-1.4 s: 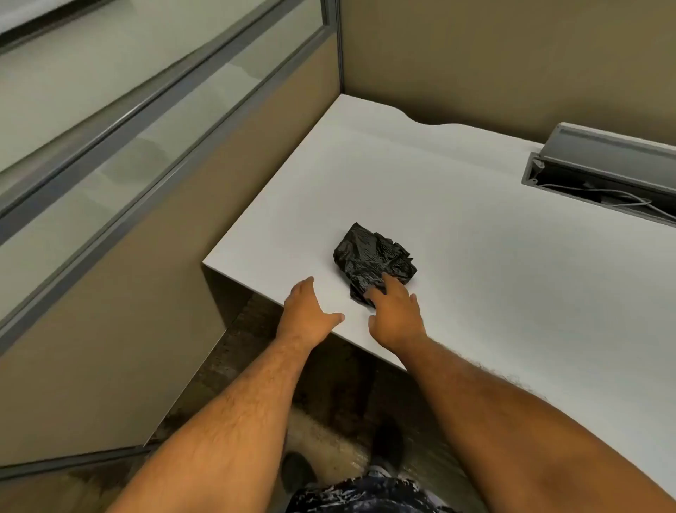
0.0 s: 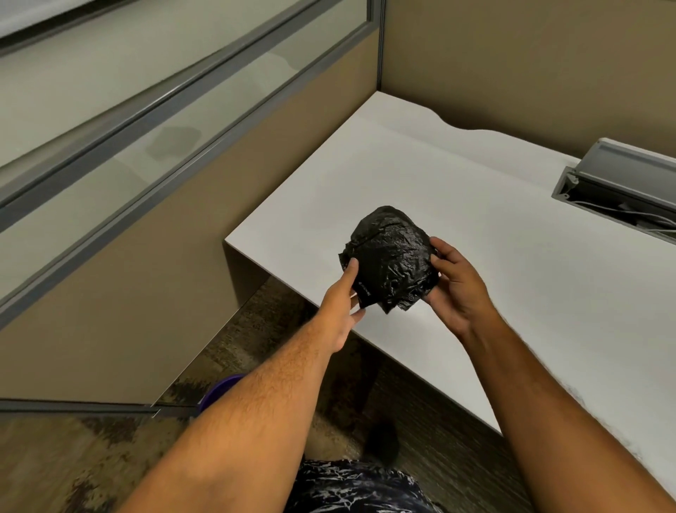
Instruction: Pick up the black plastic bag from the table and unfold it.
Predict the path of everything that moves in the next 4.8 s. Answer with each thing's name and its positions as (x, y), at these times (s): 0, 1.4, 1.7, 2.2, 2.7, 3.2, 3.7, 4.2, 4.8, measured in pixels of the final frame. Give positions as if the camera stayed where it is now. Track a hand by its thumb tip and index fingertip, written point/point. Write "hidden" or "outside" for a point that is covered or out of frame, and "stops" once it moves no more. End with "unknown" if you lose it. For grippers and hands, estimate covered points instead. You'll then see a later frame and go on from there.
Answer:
black plastic bag: (389, 257) (218, 402) (162, 439) (166, 509) outside outside (64, 500) (82, 487) outside
left hand: (357, 263)/(363, 272) (140, 361)/(178, 365) (123, 422)/(157, 408) outside/(85, 466) outside (33, 471)/(20, 488) (20, 446)/(18, 458) (6, 422)/(25, 423) (30, 460)/(37, 471)
right hand: (425, 261)/(426, 244) (244, 421)/(248, 409) (163, 469)/(206, 438) outside/(202, 494) outside outside/(109, 512) (98, 487)/(81, 484) outside/(129, 471) outside

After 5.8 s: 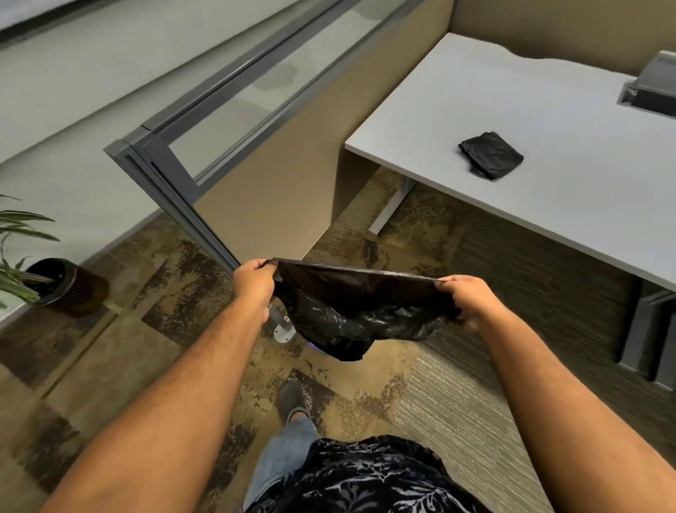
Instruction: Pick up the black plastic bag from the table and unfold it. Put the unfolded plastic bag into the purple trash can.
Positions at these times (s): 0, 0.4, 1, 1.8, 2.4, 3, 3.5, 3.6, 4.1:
black plastic bag: (357, 305) (345, 292) (331, 303) (341, 298) (340, 304) (338, 313) (336, 310) stops
left hand: (273, 264)/(280, 263) (277, 252)/(287, 245) (295, 268)/(295, 267) (320, 290)/(313, 283) (308, 320)/(308, 290) (306, 338)/(306, 338) (301, 336)/(302, 334) (300, 336)/(299, 331) (296, 334)/(296, 320)
right hand: (438, 289)/(433, 289) (410, 275)/(399, 272) (376, 296)/(374, 294) (379, 306)/(370, 305) (368, 321)/(370, 298) (370, 343)/(373, 336) (373, 335)/(371, 328) (372, 329)/(370, 328) (372, 318)/(374, 317)

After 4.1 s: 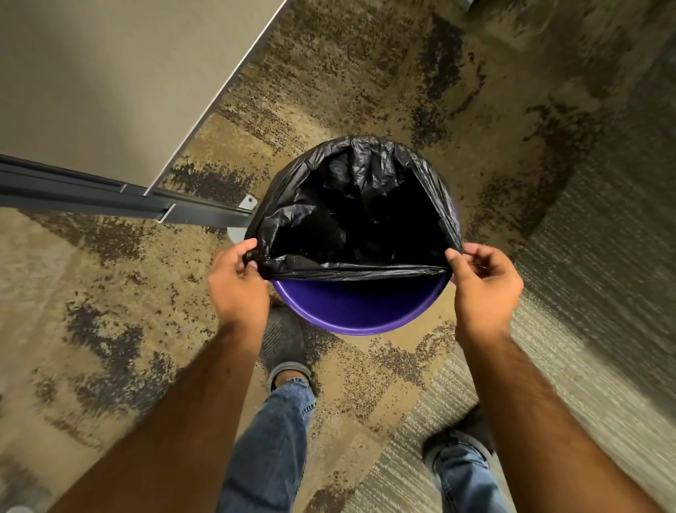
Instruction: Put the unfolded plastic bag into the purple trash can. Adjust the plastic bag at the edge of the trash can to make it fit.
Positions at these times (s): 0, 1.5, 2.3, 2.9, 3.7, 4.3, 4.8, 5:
black plastic bag: (357, 213) (364, 228) (365, 234) (369, 236) (359, 238) (353, 232) (349, 232) (353, 236)
left hand: (255, 270)/(254, 237) (317, 324)/(324, 316) (332, 336)/(353, 328) (296, 170)/(286, 157) (279, 171)/(269, 159) (262, 270)/(262, 268) (257, 288)/(270, 281) (286, 305)/(290, 297)
right hand: (454, 254)/(461, 253) (451, 302)/(446, 292) (458, 253)/(465, 249) (406, 161)/(411, 149) (406, 183)/(423, 165) (448, 278)/(458, 276) (442, 299)/(440, 292) (441, 302)/(439, 296)

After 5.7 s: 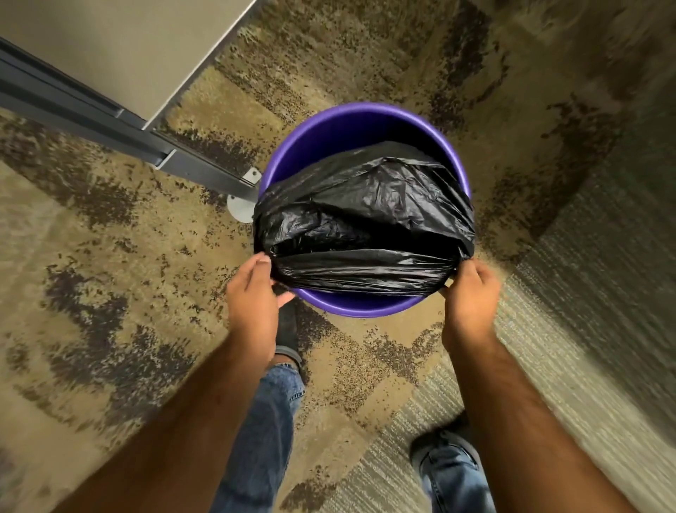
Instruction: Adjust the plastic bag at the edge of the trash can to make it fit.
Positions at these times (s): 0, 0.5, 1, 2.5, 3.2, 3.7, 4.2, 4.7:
black plastic bag: (365, 222) (357, 227) (368, 204) (366, 199) (378, 206) (394, 199) stops
left hand: (263, 266)/(269, 253) (253, 264)/(258, 242) (279, 224)/(269, 193) (285, 279)/(277, 285) (286, 267)/(291, 257) (335, 286)/(327, 276) (346, 293)/(329, 286) (331, 306)/(319, 289)
right hand: (457, 270)/(447, 269) (455, 244)/(457, 238) (447, 230)/(467, 180) (452, 265)/(459, 270) (443, 297)/(457, 292) (468, 289)/(472, 279) (427, 304)/(456, 295) (436, 308)/(445, 297)

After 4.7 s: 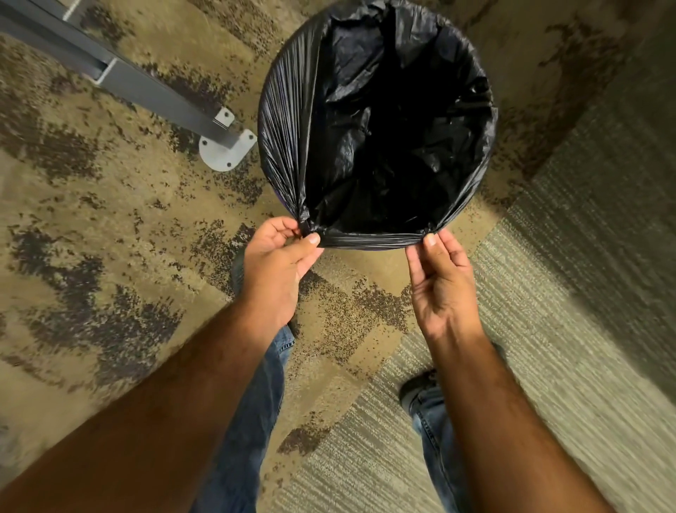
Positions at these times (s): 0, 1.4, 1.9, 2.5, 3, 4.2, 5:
left hand: (314, 246)/(300, 227) (253, 148)/(258, 140) (257, 195)/(252, 187) (281, 217)/(289, 195) (253, 193)/(251, 175) (310, 209)/(285, 207) (362, 260)/(356, 250)
right hand: (424, 243)/(433, 232) (472, 158)/(456, 173) (361, 251)/(373, 214) (388, 252)/(381, 257) (495, 201)/(499, 188) (439, 204)/(459, 201) (446, 226)/(454, 218)

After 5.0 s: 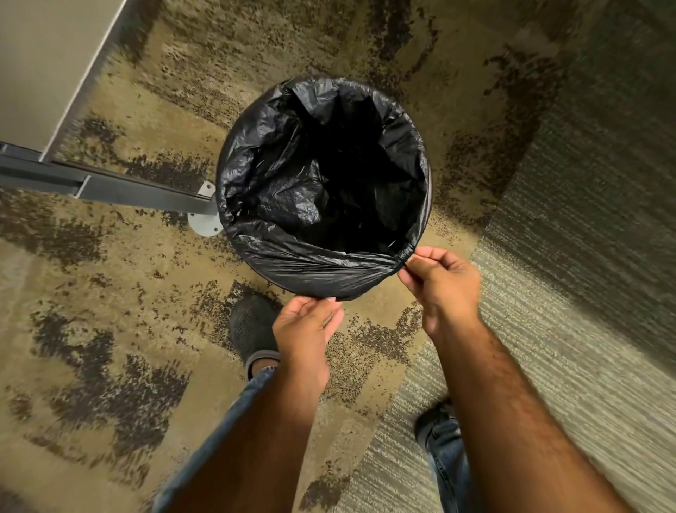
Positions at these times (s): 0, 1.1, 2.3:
black plastic bag: (324, 187) (349, 182) outside
purple trash can: (324, 188) (349, 185) outside
left hand: (333, 305)/(326, 296) (271, 228)/(250, 208) (631, 156)/(603, 138)
right hand: (406, 262)/(412, 253) (431, 224)/(439, 208) outside

